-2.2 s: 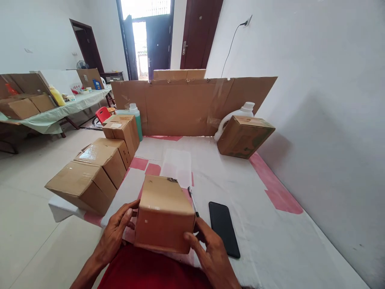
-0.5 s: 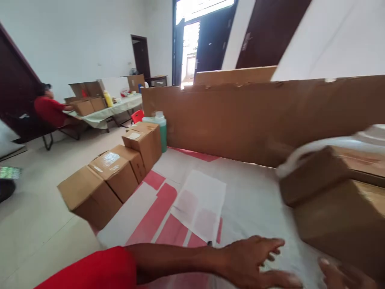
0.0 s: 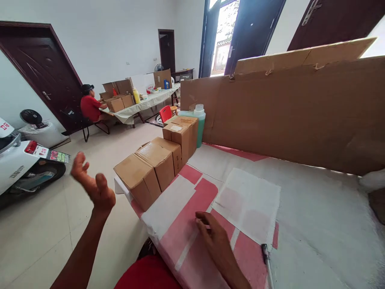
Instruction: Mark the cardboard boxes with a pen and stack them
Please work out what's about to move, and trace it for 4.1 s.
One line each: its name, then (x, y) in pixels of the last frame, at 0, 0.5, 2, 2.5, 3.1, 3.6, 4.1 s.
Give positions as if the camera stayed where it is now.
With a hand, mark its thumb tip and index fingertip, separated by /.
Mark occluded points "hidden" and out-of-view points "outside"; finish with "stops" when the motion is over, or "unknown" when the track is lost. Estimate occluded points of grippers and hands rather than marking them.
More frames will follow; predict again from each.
cardboard box with blackened corner hole: (138, 180) (170, 199) (233, 217) (228, 275) (205, 238) (212, 249) (217, 262)
clear pen with black cap: (267, 263) (267, 263) hidden hidden hidden (294, 285) outside
left hand: (105, 174)/(87, 154) (145, 235)/(147, 215) (229, 207)/(218, 175) (231, 260)/(241, 223) (205, 209)/(211, 199) (214, 223)/(213, 202) (221, 247)/(221, 212)
right hand: (198, 218)/(195, 216) (174, 224)/(181, 207) (265, 253)/(252, 259) (247, 252)/(281, 241) (273, 246)/(283, 231) outside (239, 253)/(240, 251)

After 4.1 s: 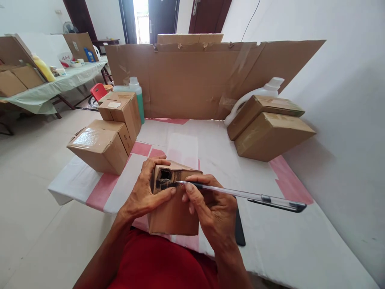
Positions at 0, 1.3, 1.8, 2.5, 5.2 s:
cardboard box with blackened corner hole: (174, 201) (184, 206) (187, 212) (205, 199) (172, 199)
clear pen with black cap: (238, 193) (206, 192) (200, 193) stops
black smartphone: (239, 229) (239, 229) (234, 217) hidden (225, 214)
left hand: (174, 189)/(169, 165) (170, 185)/(161, 164) (170, 187)/(163, 166) (169, 192)/(167, 170) (164, 179)/(159, 163)
right hand: (184, 183)/(185, 182) (199, 202)/(204, 207) (218, 209)/(226, 210) (203, 209)/(166, 226) (243, 198)/(204, 191)

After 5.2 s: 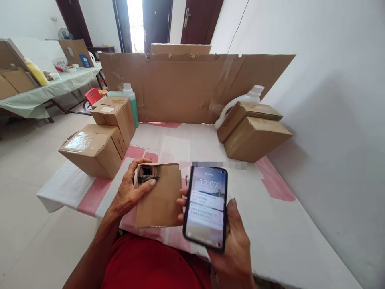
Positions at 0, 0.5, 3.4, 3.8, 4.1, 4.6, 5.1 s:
cardboard box with blackened corner hole: (159, 195) (140, 172) (275, 152) stops
cardboard box with shipping label and torn corner: (90, 153) (90, 153) (90, 153) (97, 161) (113, 165) (131, 176) (139, 171)
black smartphone: (206, 207) (220, 206) stops
left hand: (155, 179)/(150, 164) (138, 152)/(147, 153) (139, 178)/(117, 159) (77, 174)/(87, 168) (108, 194)/(106, 186) (112, 194)/(123, 186) (111, 188)/(124, 182)
right hand: (226, 194)/(192, 189) (227, 199)/(225, 206) unknown

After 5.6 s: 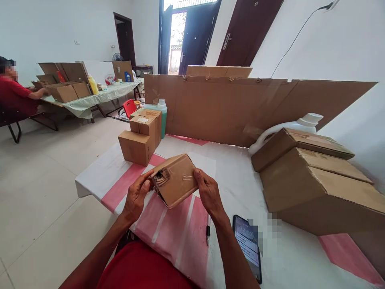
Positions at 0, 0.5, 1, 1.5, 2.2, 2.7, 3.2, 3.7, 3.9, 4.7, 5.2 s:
cardboard box with shipping label and torn corner: (174, 180) (181, 176) (184, 204) (174, 212) (179, 211) (179, 212) (178, 213) (180, 213) (181, 215) (178, 215) (188, 186)
clear pen with black cap: (208, 229) (208, 229) (208, 229) (208, 229) (208, 211) (250, 230) (249, 234) (213, 214) (211, 220) (215, 228) (215, 228)
black smartphone: (247, 246) (247, 246) (247, 246) (247, 246) (247, 246) (247, 246) (247, 246) (247, 246) (247, 246) (255, 244) (183, 243)
left hand: (148, 180)/(154, 172) (171, 165)/(169, 152) (185, 186)/(187, 176) (184, 192)/(181, 184) (186, 176)/(189, 182) (183, 174)/(188, 177) (182, 176)/(187, 181) (183, 177)/(187, 178) (183, 177)/(187, 177) (182, 179)/(187, 181) (182, 181)/(187, 186)
right hand: (195, 169)/(186, 173) (194, 185)/(204, 174) (208, 209)/(201, 210) (194, 199)/(188, 200) (203, 218)/(210, 231) (212, 205)/(208, 199) (204, 212)/(199, 212) (208, 226)/(209, 231) (208, 228)/(211, 232) (253, 241)/(244, 228) (198, 228)/(164, 225)

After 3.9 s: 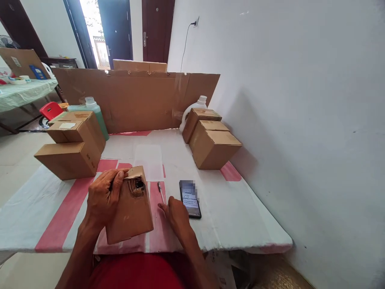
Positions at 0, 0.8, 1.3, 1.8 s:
cardboard box with shipping label and torn corner: (129, 208) (123, 212) (125, 180) (121, 178)
black smartphone: (190, 198) (189, 197) (133, 232) (140, 228)
left hand: (122, 173)/(128, 172) (122, 175)/(130, 175) (121, 178)/(130, 179) (121, 180)/(130, 180)
right hand: (165, 204)/(168, 205) (185, 196)/(182, 189) (142, 211)/(112, 228) (152, 210)/(124, 223)

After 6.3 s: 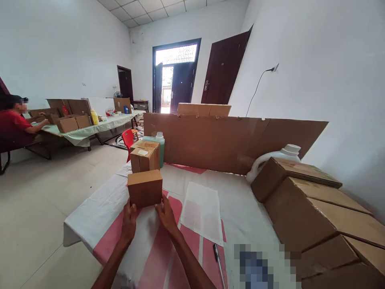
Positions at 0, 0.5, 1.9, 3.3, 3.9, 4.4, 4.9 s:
flat cardboard box with circled hole: (145, 189) (167, 228) outside outside outside outside outside
clear pen with black cap: (220, 266) (220, 266) (220, 266) outside (271, 254) (222, 264) (223, 267)
black smartphone: (257, 271) (257, 271) (257, 271) (257, 271) (257, 271) (257, 271) outside
right hand: (155, 205)/(157, 193) (163, 277)/(162, 241) (186, 254)/(206, 237) (240, 273)/(233, 273) (247, 243)/(241, 249) (231, 270)/(236, 271) (251, 279)/(251, 282)

